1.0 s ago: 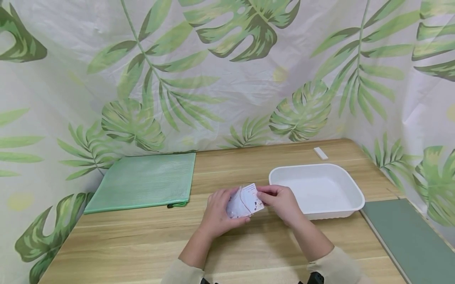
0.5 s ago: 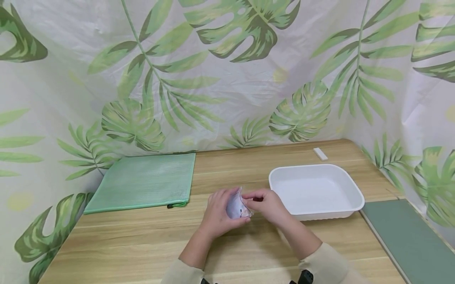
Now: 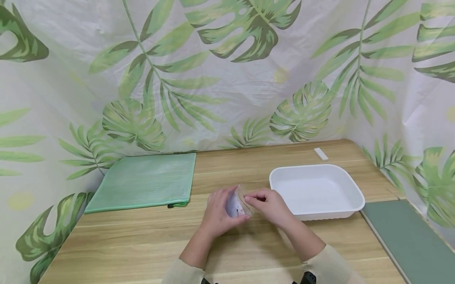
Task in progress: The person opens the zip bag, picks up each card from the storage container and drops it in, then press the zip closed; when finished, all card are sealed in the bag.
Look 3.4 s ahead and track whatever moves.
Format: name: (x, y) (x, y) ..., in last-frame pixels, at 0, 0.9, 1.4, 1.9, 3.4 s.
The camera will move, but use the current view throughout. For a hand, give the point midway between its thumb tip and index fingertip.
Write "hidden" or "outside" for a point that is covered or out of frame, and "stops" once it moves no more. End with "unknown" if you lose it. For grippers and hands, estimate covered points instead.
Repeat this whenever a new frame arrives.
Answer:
small clear zip bag: (237, 204) (240, 212) (245, 210) (246, 210) (236, 214)
white patterned card: (236, 207) (240, 220) (248, 216) (248, 217) (237, 222)
left hand: (235, 199) (222, 188) (222, 190) (222, 191) (219, 193)
right hand: (236, 198) (243, 191) (242, 185) (244, 188) (228, 190)

